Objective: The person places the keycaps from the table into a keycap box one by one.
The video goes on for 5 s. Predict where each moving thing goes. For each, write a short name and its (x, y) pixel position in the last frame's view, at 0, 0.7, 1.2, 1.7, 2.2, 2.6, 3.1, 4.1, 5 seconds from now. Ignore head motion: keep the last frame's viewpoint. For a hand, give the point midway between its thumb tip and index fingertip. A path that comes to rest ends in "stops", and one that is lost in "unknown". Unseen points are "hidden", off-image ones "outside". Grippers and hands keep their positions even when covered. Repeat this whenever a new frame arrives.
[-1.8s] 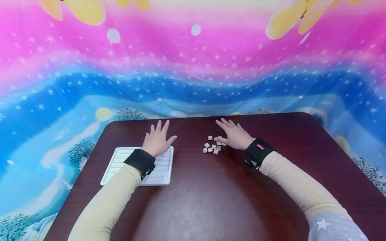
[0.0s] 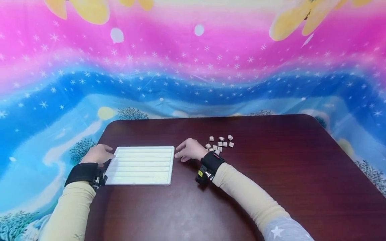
white ridged keycap tray: (141, 165) (141, 165) (141, 165) (143, 167) (147, 172) (151, 174) (158, 176) (179, 181) (204, 177)
left hand: (113, 155) (115, 158) (115, 159) (117, 161) (121, 164) (124, 166) (130, 168) (148, 174) (172, 170)
right hand: (178, 154) (174, 151) (174, 153) (176, 154) (182, 159) (186, 163) (192, 165) (213, 170) (237, 167)

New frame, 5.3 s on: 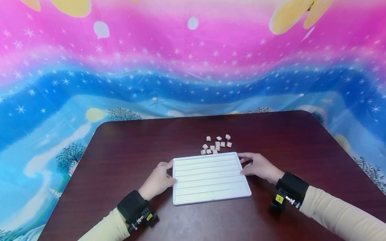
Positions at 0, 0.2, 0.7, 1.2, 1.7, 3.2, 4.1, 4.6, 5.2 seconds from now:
left hand: (176, 171) (178, 170) (183, 167) stops
right hand: (241, 165) (243, 163) (247, 164) (247, 164) (247, 163) (230, 138) (229, 138) (229, 137) (230, 134)

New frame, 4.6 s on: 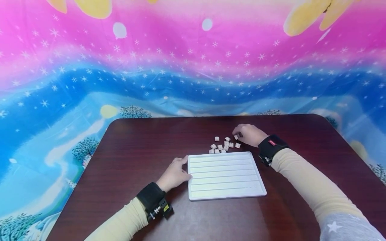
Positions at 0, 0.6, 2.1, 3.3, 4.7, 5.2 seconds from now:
small beige keycap: (236, 137) (237, 133) (206, 155) (191, 158) stops
right hand: (238, 138) (239, 134) (207, 158) (194, 159) (195, 157) (209, 146)

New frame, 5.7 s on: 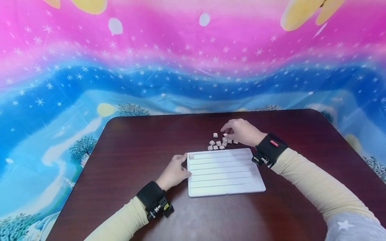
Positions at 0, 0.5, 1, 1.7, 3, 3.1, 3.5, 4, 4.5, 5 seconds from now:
small beige keycap: (236, 142) (236, 142) (236, 141) (236, 141) (237, 138) (236, 138) (230, 140) (224, 143) (217, 146) (209, 149)
right hand: (226, 135) (236, 141) (236, 143) (237, 142) (237, 140) (236, 140) (231, 142) (226, 145) (219, 148) (210, 151)

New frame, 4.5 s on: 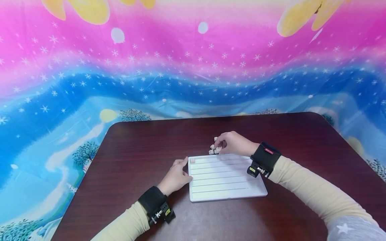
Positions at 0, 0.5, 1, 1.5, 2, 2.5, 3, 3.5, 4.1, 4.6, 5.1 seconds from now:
small beige keycap: (218, 149) (210, 153) (202, 156) (198, 158) stops
right hand: (219, 152) (211, 155) (203, 159) (200, 161) (199, 162) (200, 162) (199, 161) (200, 161) (201, 158) (210, 141) (225, 134)

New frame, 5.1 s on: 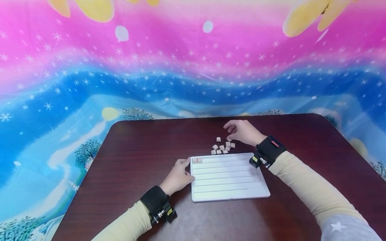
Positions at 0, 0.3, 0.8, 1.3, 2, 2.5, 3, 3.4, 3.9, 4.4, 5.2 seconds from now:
small beige keycap: (233, 145) (233, 145) (233, 145) (233, 145) (235, 142) (231, 142) (226, 147) (220, 148) (214, 150) (209, 153) (204, 159)
right hand: (228, 134) (234, 142) (233, 147) (234, 147) (237, 145) (232, 145) (226, 149) (220, 151) (215, 153) (210, 156) (207, 162)

